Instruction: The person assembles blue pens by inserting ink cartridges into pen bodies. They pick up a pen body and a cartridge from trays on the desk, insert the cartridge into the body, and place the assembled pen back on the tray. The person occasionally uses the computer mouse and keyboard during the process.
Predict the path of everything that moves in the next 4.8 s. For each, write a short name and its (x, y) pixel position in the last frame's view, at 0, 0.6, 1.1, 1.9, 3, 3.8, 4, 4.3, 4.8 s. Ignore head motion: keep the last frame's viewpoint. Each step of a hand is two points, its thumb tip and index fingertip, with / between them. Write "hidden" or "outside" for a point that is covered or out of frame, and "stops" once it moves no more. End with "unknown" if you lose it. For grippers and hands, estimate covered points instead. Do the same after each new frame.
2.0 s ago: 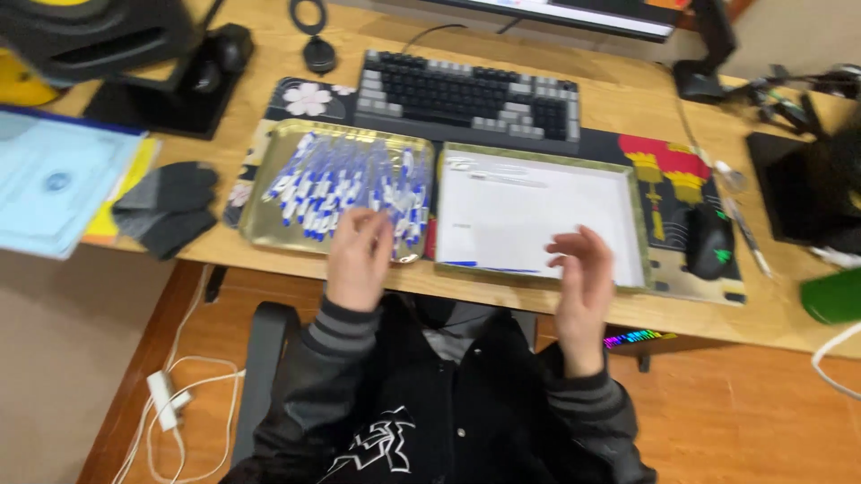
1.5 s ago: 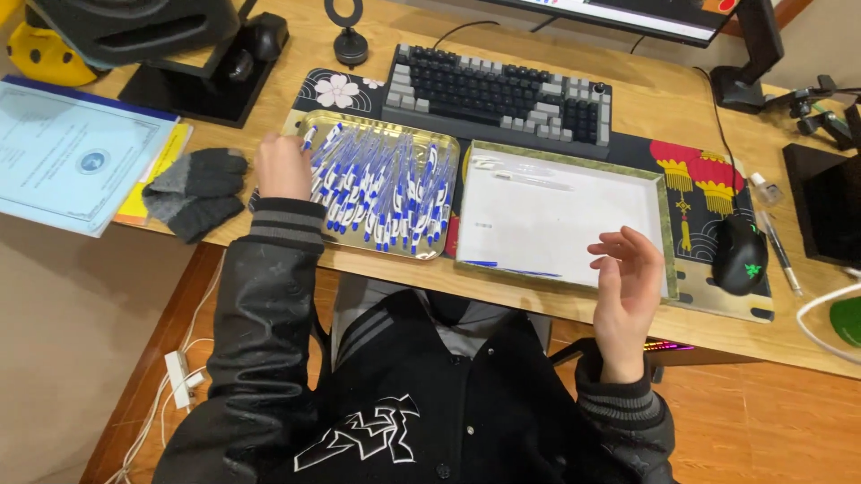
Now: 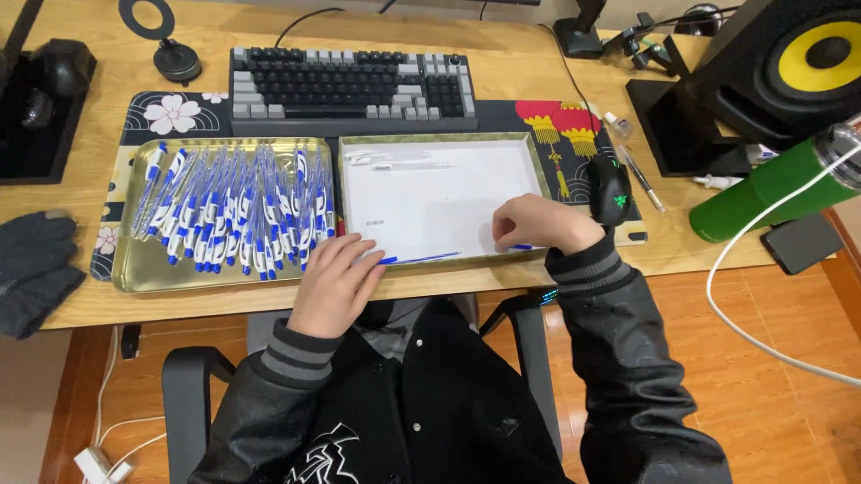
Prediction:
clear pen body with white clip: (408, 167) (408, 167) (309, 245) (362, 270) (362, 285) (363, 283) (363, 283) (355, 269) (338, 264)
thin blue ink cartridge: (428, 257) (428, 257) (428, 257) (428, 257) (428, 257) (428, 257) (428, 257) (428, 257) (410, 257)
blue pen plunger: (522, 247) (522, 247) (522, 247) (522, 247) (522, 247) (516, 246) (516, 226) hidden hidden
small metal spring: (374, 222) (374, 222) (374, 222) (390, 258) hidden hidden hidden hidden hidden
left hand: (381, 269)/(382, 255) (379, 267)/(381, 247) (323, 252)/(328, 227) (371, 274)/(374, 251) (383, 281)/(383, 270) (383, 281)/(382, 273) (385, 283)/(384, 274) (359, 272)/(362, 251) (337, 256)/(337, 231)
right hand: (497, 248)/(498, 245) (434, 179)/(427, 174) (380, 222)/(368, 217) (388, 258)/(396, 246) (410, 266)/(404, 253) (516, 251)/(518, 244) (515, 231)/(514, 226) (490, 254)/(489, 249) (431, 258)/(421, 247)

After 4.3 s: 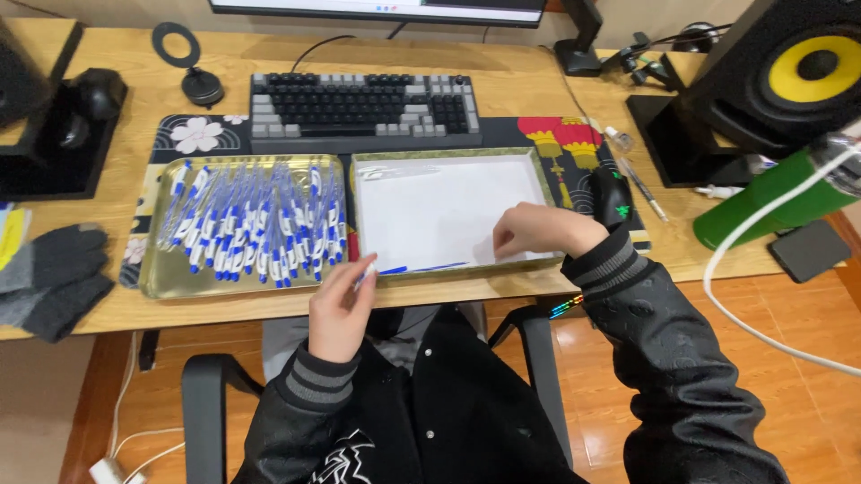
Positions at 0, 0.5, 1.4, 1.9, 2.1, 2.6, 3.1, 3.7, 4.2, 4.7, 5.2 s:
clear pen body with white clip: (366, 274) (350, 271) (358, 270) (369, 292) (372, 289) (368, 290) (369, 288) (372, 290) (380, 293) stops
thin blue ink cartridge: (435, 268) (417, 266) (416, 226) (418, 256) (411, 261) (397, 268) hidden hidden hidden hidden hidden
blue pen plunger: hidden hidden (511, 236) (511, 236) (511, 236) (511, 236) (496, 228) (484, 220) (419, 279) (412, 281) (408, 276)
left hand: (371, 277)/(373, 257) (349, 262)/(349, 239) (366, 271)/(365, 252) (396, 284)/(396, 273) (394, 282)/(394, 271) (387, 284)/(388, 276) (387, 282)/(388, 270) (391, 283)/(392, 266) (396, 292)/(400, 271) stops
right hand: (496, 261)/(495, 256) (439, 265)/(429, 255) (421, 238)/(404, 219) (422, 254)/(427, 244) (413, 254)/(411, 256) (422, 250)/(416, 242) (480, 219)/(475, 217) (481, 232)/(483, 222) (418, 281)/(404, 277) (414, 288)/(412, 277) (410, 279)/(407, 268)

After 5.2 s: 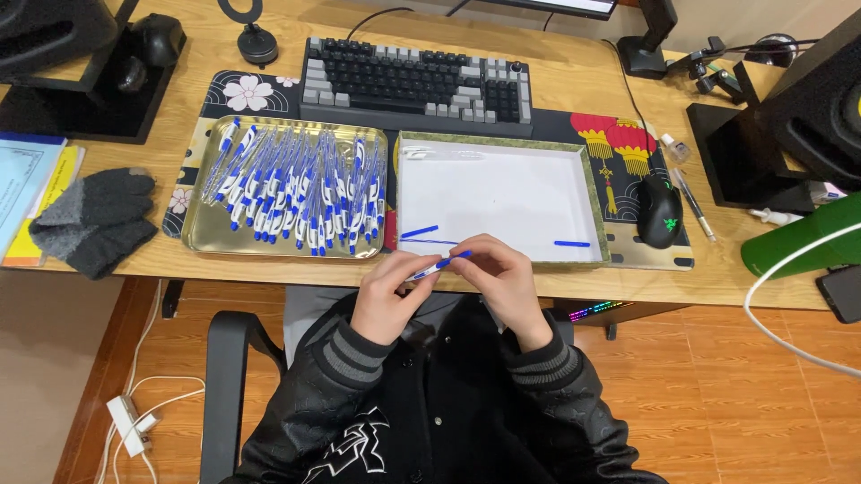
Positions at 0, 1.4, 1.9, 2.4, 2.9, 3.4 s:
clear pen body with white clip: (425, 272) (444, 278) (428, 261) stops
right hand: (451, 262)/(450, 251) (443, 290)/(450, 209) (386, 363)/(421, 371) (448, 295)/(463, 250) (423, 315)/(416, 329) (444, 303)/(455, 257)

